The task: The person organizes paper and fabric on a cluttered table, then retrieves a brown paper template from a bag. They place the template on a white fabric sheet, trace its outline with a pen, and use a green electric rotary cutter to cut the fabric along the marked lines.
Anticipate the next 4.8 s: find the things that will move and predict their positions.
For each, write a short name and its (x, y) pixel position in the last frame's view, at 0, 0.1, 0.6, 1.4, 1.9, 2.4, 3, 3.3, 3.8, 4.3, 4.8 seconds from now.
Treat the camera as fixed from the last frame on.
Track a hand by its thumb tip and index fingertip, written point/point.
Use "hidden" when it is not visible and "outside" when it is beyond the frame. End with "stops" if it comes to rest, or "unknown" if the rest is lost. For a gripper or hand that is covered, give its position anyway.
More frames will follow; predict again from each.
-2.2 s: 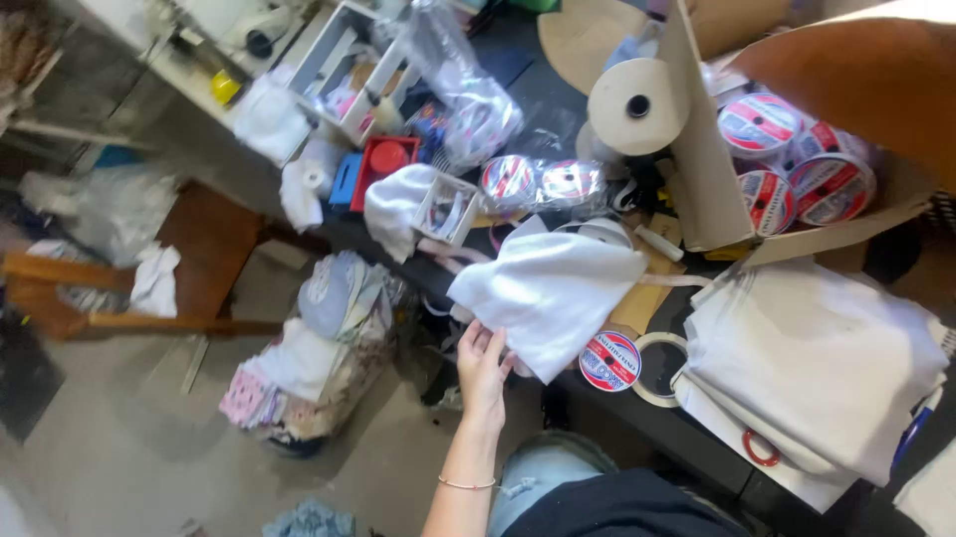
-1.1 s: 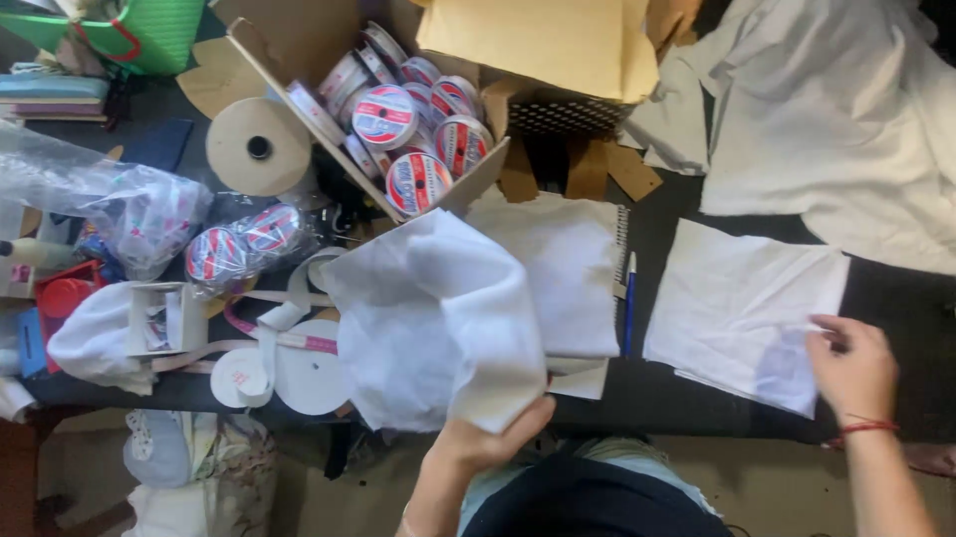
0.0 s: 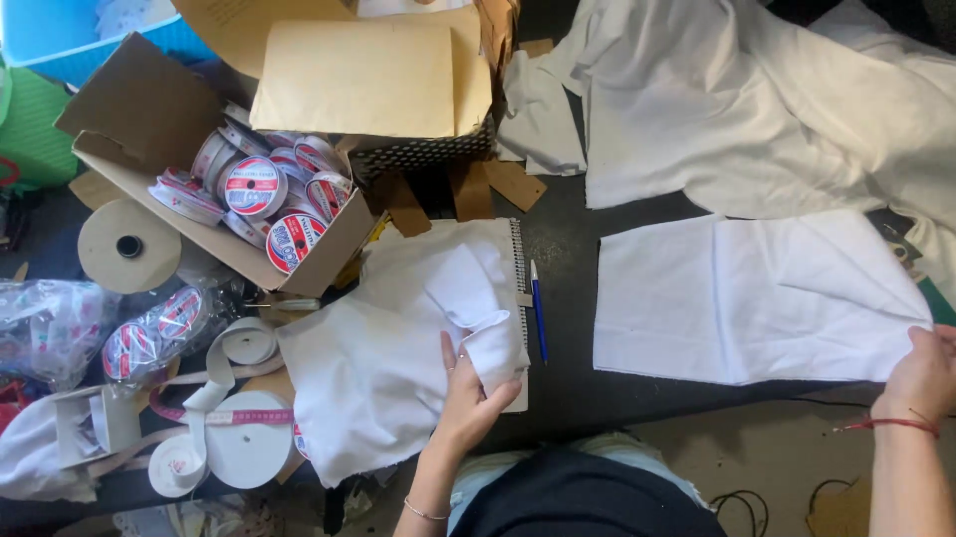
white cut fabric panel: (400, 365) (400, 357) (420, 353) (733, 440) (713, 303) (681, 286) (646, 266) stops
stack of white cut fabric: (754, 298) (733, 293) stops
green electric rotary cutter: (926, 291) (917, 293) (914, 296) stops
bunch of large manila paper sheets: (366, 75) (366, 75) (366, 75) (366, 75) (366, 75) (366, 75) outside outside outside outside outside
small white fabric piece: hidden hidden hidden outside outside outside outside outside (406, 53) (413, 42) outside
left hand: (515, 382)/(514, 370) (508, 383)/(491, 335) (504, 415)/(478, 365) (636, 342)/(637, 327) (625, 225)/(625, 195) (458, 159)/(479, 103) outside outside (256, 5)/outside outside outside
right hand: (908, 326)/(925, 318) (894, 326)/(934, 317) (504, 334)/(511, 275) (549, 417)/(523, 398) (844, 309)/(872, 301) (739, 301)/(760, 289) (456, 81)/(428, 68) (445, 119)/(417, 82) (445, 120)/(441, 118) (404, 103)/(412, 97) outside

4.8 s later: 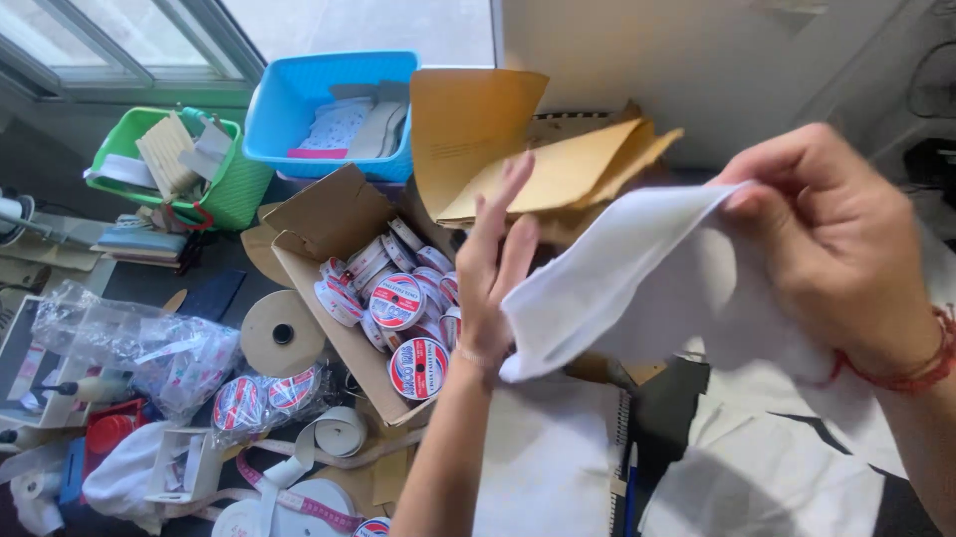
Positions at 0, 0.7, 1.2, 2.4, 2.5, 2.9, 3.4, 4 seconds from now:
white cut fabric panel: (762, 477) (762, 477) (762, 477) (767, 530) (769, 522) (810, 532) (698, 403) (587, 275)
stack of white cut fabric: outside outside outside outside outside outside (696, 425) (591, 290)
bunch of large manila paper sheets: (553, 172) (562, 266) stops
small white fabric piece: (657, 276) (551, 532) (550, 502) (554, 515) (554, 515) (537, 521) (527, 528) outside
left hand: (525, 230)/(528, 176) outside/(522, 529) outside/(572, 473) outside/(551, 506) outside/(483, 535) outside outside outside
right hand: (723, 197)/(720, 194) (598, 506)/(585, 502) (590, 525)/(592, 519) (876, 529)/(889, 534) outside (867, 527)/(851, 497) unknown

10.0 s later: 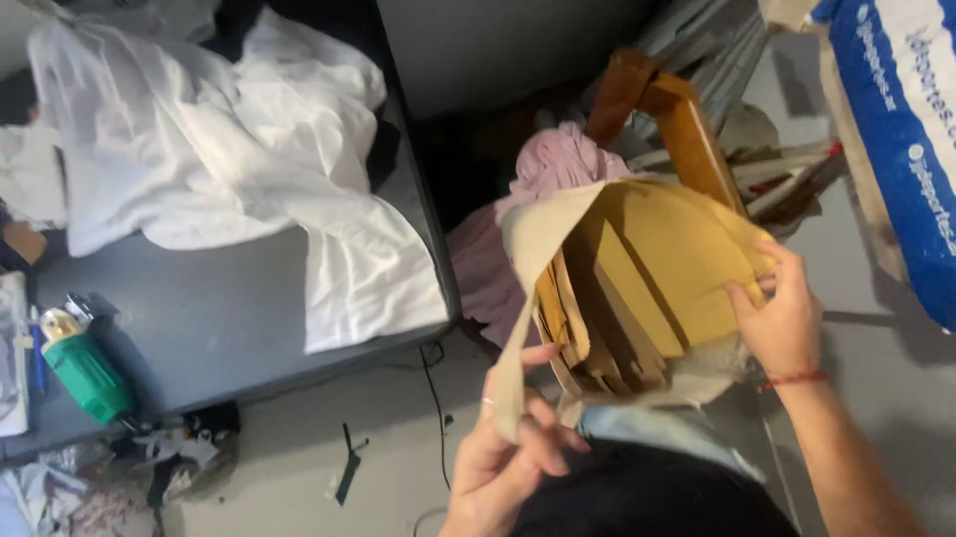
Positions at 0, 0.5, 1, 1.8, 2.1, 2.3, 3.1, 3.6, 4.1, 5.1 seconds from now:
cream canvas tote bag: (620, 295) (657, 290) (636, 289) (600, 284) (596, 284) (600, 286) (607, 287) (606, 283) (604, 271) (600, 279)
long brown paper template with handwriting: (695, 261) (736, 246) (738, 252) (656, 247) (657, 264) (672, 258) (687, 257) (672, 240) hidden hidden
left hand: (544, 458)/(561, 469) (568, 430)/(592, 453) (505, 415)/(524, 431) (500, 417)/(528, 428) (521, 425)/(553, 430) (459, 411)/(468, 427) (472, 414)/(496, 433) (545, 431)/(572, 442) (578, 423)/(607, 437) (589, 406)/(618, 423)
right hand: (732, 288)/(758, 247) (702, 281)/(722, 242) (851, 248)/(844, 245) (658, 281)/(668, 216) (533, 332)/(564, 258) (629, 287)/(638, 250) (617, 374)/(589, 349) (672, 320)/(649, 287) (608, 364)/(575, 338) (596, 393)/(593, 408)

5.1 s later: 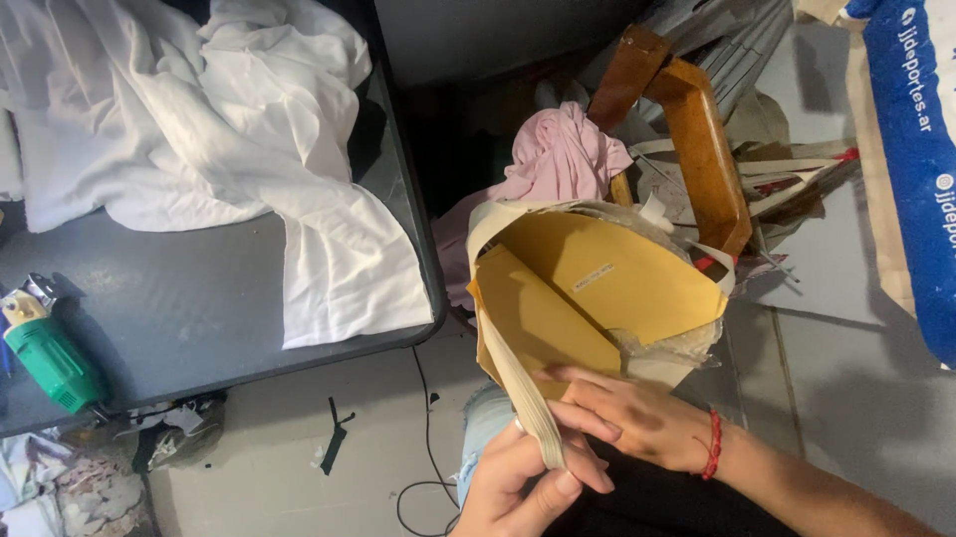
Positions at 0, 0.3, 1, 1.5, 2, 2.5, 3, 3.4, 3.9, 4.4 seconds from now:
cream canvas tote bag: (595, 306) (594, 295) (554, 289) (515, 326) (458, 360) (429, 366) (447, 362) (468, 319) (489, 315) (500, 308)
brown paper shorts template with white label: (612, 280) (610, 276) (564, 275) (566, 214) (428, 168) (285, 120) (289, 229) stops
left hand: (575, 475)/(605, 487) (569, 475)/(593, 485) (530, 461)/(559, 471) (503, 482)/(533, 478) (484, 493)/(513, 483) (469, 515)/(500, 495) (465, 495)/(498, 484) (483, 484)/(511, 479) (501, 485)/(531, 482) (505, 484)/(532, 474)
right hand: (582, 420)/(578, 434) (584, 356)/(562, 343) (598, 289)/(592, 249) (603, 229)/(586, 224) unknown

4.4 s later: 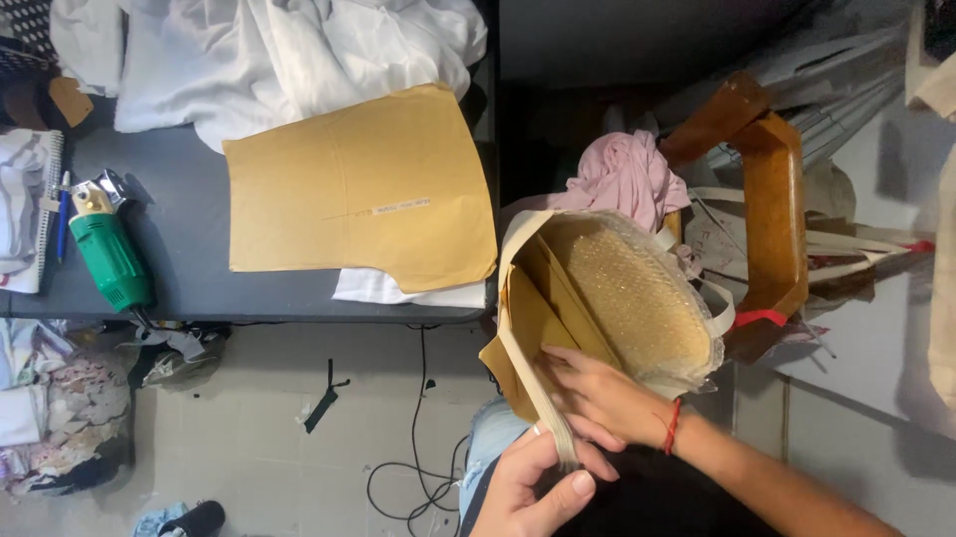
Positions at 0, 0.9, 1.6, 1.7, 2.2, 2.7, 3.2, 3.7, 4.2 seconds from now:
cream canvas tote bag: (609, 313) (609, 314) (582, 311) (583, 309) (583, 309) (598, 309) stops
long brown paper template with handwriting: hidden hidden (660, 301) (675, 311) (755, 286) (724, 287) (688, 288) (653, 290) (661, 267)
long brown paper trouser template: hidden hidden (597, 322) (593, 319) (595, 310) (568, 312) (553, 309) (589, 302) (592, 314)
left hand: (592, 479)/(609, 477) (589, 466)/(591, 410) (586, 447)/(496, 343) (585, 446)/(494, 345) (582, 447)/(494, 347) (599, 451)/(517, 346) (601, 450)/(518, 343) stops
right hand: (561, 386)/(539, 366) (565, 421)/(572, 420) (704, 300)/(716, 297) (737, 299)/(729, 291) (899, 262)/(903, 254) (597, 362)/(600, 357) (551, 316)/(559, 276) (668, 292)/(670, 249) (642, 325)/(648, 319)

